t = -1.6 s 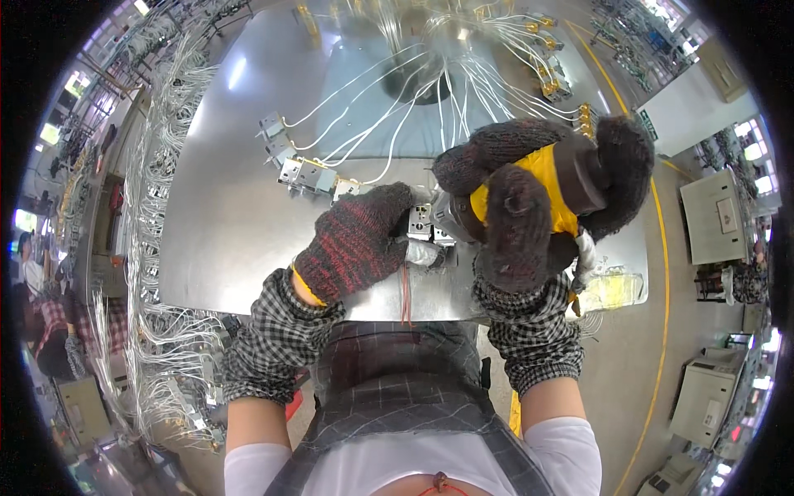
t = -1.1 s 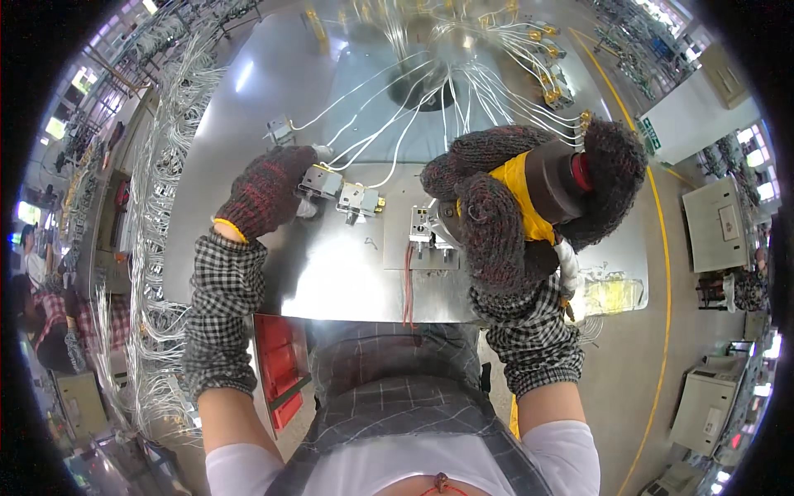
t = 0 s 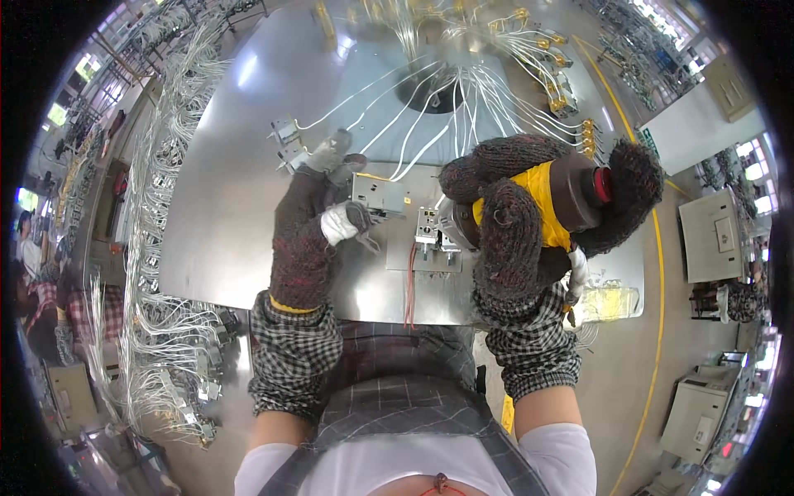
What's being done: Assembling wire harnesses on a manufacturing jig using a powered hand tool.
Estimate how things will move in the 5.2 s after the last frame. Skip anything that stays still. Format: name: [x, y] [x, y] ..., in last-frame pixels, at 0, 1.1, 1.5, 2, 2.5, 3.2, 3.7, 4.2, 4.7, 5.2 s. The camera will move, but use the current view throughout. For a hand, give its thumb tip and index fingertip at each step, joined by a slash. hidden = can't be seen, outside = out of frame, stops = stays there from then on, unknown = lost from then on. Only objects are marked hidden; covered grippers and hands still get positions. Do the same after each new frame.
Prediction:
yellow-taped electric screwdriver: [533, 202] [566, 198] [524, 204] [561, 162] hidden hidden [543, 146] [435, 260] [613, 212] [550, 196]
metal thermostat with white lead: [378, 195] [434, 230] [446, 220] [427, 248] [427, 248] [427, 248] [427, 248] [427, 248] [427, 248] hidden
metal thermostat with white lead: [328, 178] [328, 178] hidden hidden hidden [420, 207] [423, 210] [408, 214] [388, 220] [430, 233]
left hand: [350, 206]/[338, 140] [433, 250]/[439, 197] [442, 251]/[437, 199] [394, 189]/[394, 178] [418, 176]/[411, 148] [429, 202]/[436, 169] [422, 215]/[425, 181] [391, 228]/[401, 184] [391, 248]/[399, 193] [423, 247]/[436, 206]
right hand: [470, 185]/[530, 140] [576, 168]/[658, 137] [533, 177]/[562, 111] [560, 95]/[529, 92] [554, 123]/[592, 90] [562, 128]/[605, 96] [565, 128]/[603, 94] [418, 272]/[423, 207] [597, 197]/[625, 166] [550, 177]/[598, 122]

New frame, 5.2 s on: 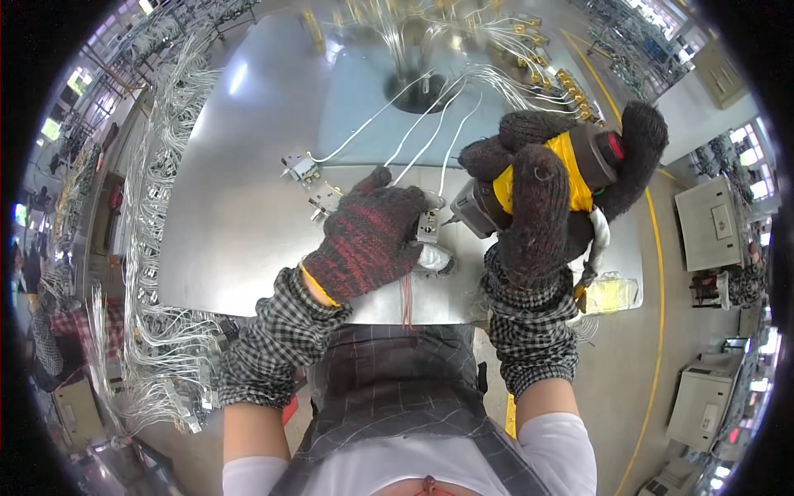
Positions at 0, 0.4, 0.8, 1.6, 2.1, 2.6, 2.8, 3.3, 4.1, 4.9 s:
yellow-taped electric screwdriver: [543, 180] [520, 197] [516, 195] [520, 196] [527, 198] [566, 187] [545, 187] [523, 206] [520, 200] [517, 199]
metal thermostat with white lead: hidden hidden [356, 211] [382, 226] [390, 227] [419, 221] [415, 221] [424, 224] [417, 224] [417, 224]
metal thermostat with white lead: [326, 198] [326, 198] [326, 198] [326, 198] [326, 198] [326, 198] [326, 198] [326, 198] [342, 218] [355, 208]
left hand: [422, 241]/[432, 200] [406, 240]/[424, 188] [359, 236]/[372, 182] [401, 251]/[402, 203] [400, 253]/[398, 206] [433, 252]/[425, 194] [435, 256]/[416, 202] [432, 253]/[425, 203] [339, 236]/[354, 184] [333, 205]/[360, 180]
right hand: [542, 159]/[586, 106] [463, 186]/[509, 136] [460, 166]/[422, 154] [459, 182]/[503, 141] [433, 184]/[473, 129] [546, 184]/[590, 104] [527, 179]/[553, 114] [464, 197]/[523, 126] [408, 193]/[421, 153] [443, 192]/[446, 143]

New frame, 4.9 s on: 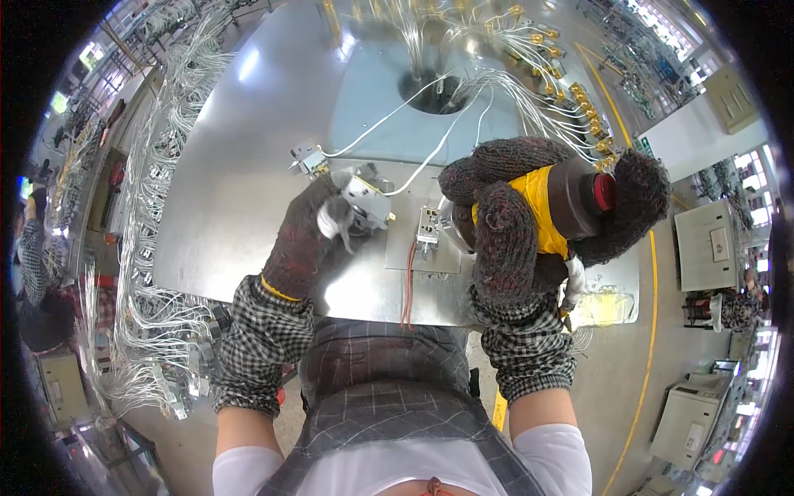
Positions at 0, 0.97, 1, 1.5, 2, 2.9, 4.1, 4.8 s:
yellow-taped electric screwdriver: [533, 208] [537, 205] [529, 199] [558, 206] [540, 211] [532, 209] [535, 210] [554, 203]
metal thermostat with white lead: [367, 202] [386, 226] [383, 227] [433, 225] [432, 226] [430, 224] [430, 224] hidden
metal thermostat with white lead: [311, 160] [311, 160] [311, 160] [311, 160] [311, 160] [384, 185] [395, 220] [432, 224]
left hand: [344, 197]/[371, 175] [398, 262]/[395, 203] [405, 261]/[399, 196] [443, 259]/[433, 203] [438, 255]/[430, 200] [362, 177]/[377, 149] [403, 244]/[406, 198] [434, 256]/[427, 203]
right hand: [461, 194]/[467, 145] [467, 182]/[500, 125] [485, 175]/[521, 117] [580, 178]/[516, 146] [453, 209]/[474, 148] [435, 202]/[447, 153] [420, 199]/[436, 156] [626, 200]/[571, 145]

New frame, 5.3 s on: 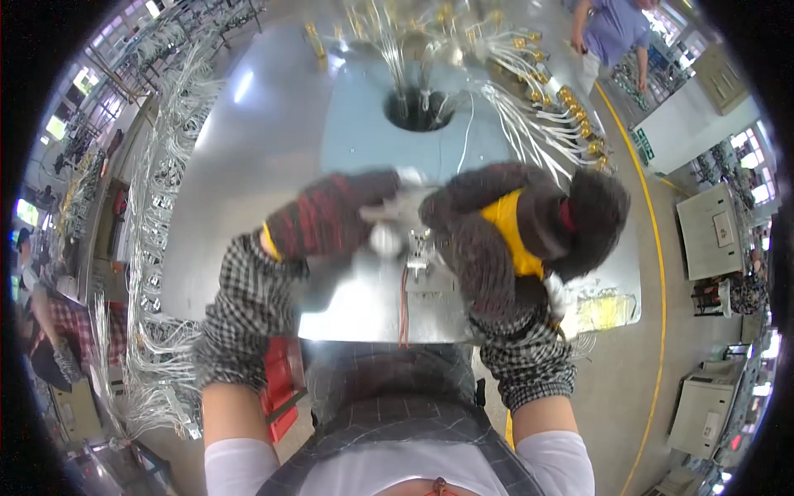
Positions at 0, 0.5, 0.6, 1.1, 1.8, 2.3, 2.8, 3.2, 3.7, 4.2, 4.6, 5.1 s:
yellow-taped electric screwdriver: [511, 232] [502, 309] [503, 307] [496, 256] [506, 255] [512, 238] [519, 240] [523, 238] [568, 222] [538, 223] [521, 237] [514, 238]
bundle of thermostats with white leads: [378, 35] [368, 28] [366, 26] [237, 114] [288, 158] stops
metal thermostat with white lead: hidden hidden hidden hidden [354, 253] [356, 227] [374, 245] [386, 262] [413, 250] stops
left hand: [392, 228]/[407, 174] [400, 63]/[400, 60] [390, 63]/[389, 62] [367, 121]/[353, 104] [407, 169]/[411, 141] [344, 247]/[352, 185] [375, 267]/[373, 206] [396, 279]/[400, 226] [429, 284]/[424, 213] [419, 275]/[423, 224] [406, 270]/[425, 228] [385, 237]/[390, 217]
right hand: [453, 205]/[470, 160] [432, 299]/[427, 264] [434, 298]/[426, 265] [437, 262]/[448, 214] [460, 254]/[486, 206] [456, 232]/[480, 186] [513, 225]/[495, 180] [531, 201]/[497, 188] [562, 223]/[530, 170] [538, 192]/[579, 171] [469, 234]/[500, 171] [551, 216]/[510, 171]

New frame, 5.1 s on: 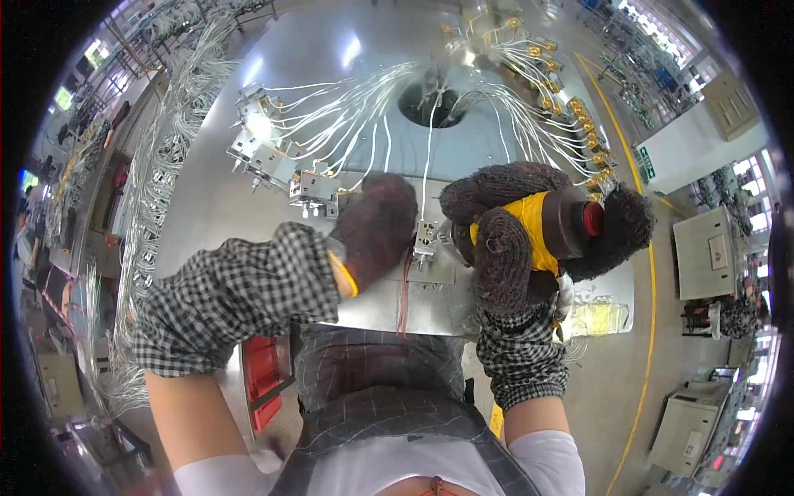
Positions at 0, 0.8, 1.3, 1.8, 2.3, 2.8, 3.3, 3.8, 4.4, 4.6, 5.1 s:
yellow-taped electric screwdriver: [527, 231] [524, 229] [533, 230] [562, 220] [528, 224] [527, 218] [523, 217] [526, 222] [577, 213] [558, 219] [533, 226]
metal thermostat with white lead: [376, 201] [370, 202] [402, 240] [414, 233] [428, 238] [425, 237] [425, 237] [425, 237] [425, 237] [425, 237] hidden
metal thermostat with white lead: hidden hidden [324, 205] [324, 205] [324, 205] [324, 205] [358, 220] [389, 248] [442, 243] [417, 235] [428, 239]
left hand: [391, 224]/[397, 205] [384, 208]/[380, 167] [414, 273]/[413, 215] [434, 268]/[433, 209] [426, 268]/[433, 212] [277, 218]/[286, 178] [333, 189]/[333, 143] [402, 279]/[402, 217] [441, 272]/[448, 213] [432, 267]/[425, 207] [439, 264]/[429, 213]
right hand: [564, 212]/[528, 166] [491, 218]/[486, 171] [544, 220]/[519, 174] [573, 189]/[652, 164] [539, 209]/[535, 165] [510, 200]/[526, 152] [494, 205]/[610, 160] [557, 200]/[508, 164] [586, 199]/[662, 158] [569, 194]/[655, 175] [522, 193]/[608, 153]

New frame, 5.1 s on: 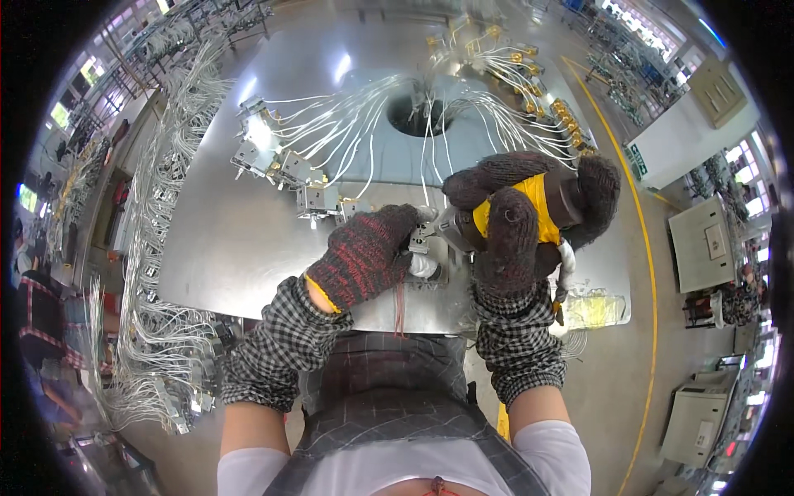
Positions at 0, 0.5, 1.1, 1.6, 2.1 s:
yellow-taped electric screwdriver: [515, 213] [505, 205] [486, 211] [478, 217] [496, 197]
metal thermostat with white lead: [354, 208] [359, 212] [364, 215] [381, 231] [360, 196]
left hand: [433, 263]/[421, 215] [379, 255]/[386, 184] [366, 220]/[368, 182] [364, 249]/[375, 206] [384, 219]/[367, 172]
right hand: [501, 183]/[581, 140] [456, 198]/[534, 137] [435, 206]/[496, 155] [428, 212]/[446, 182] [441, 194]/[489, 136]

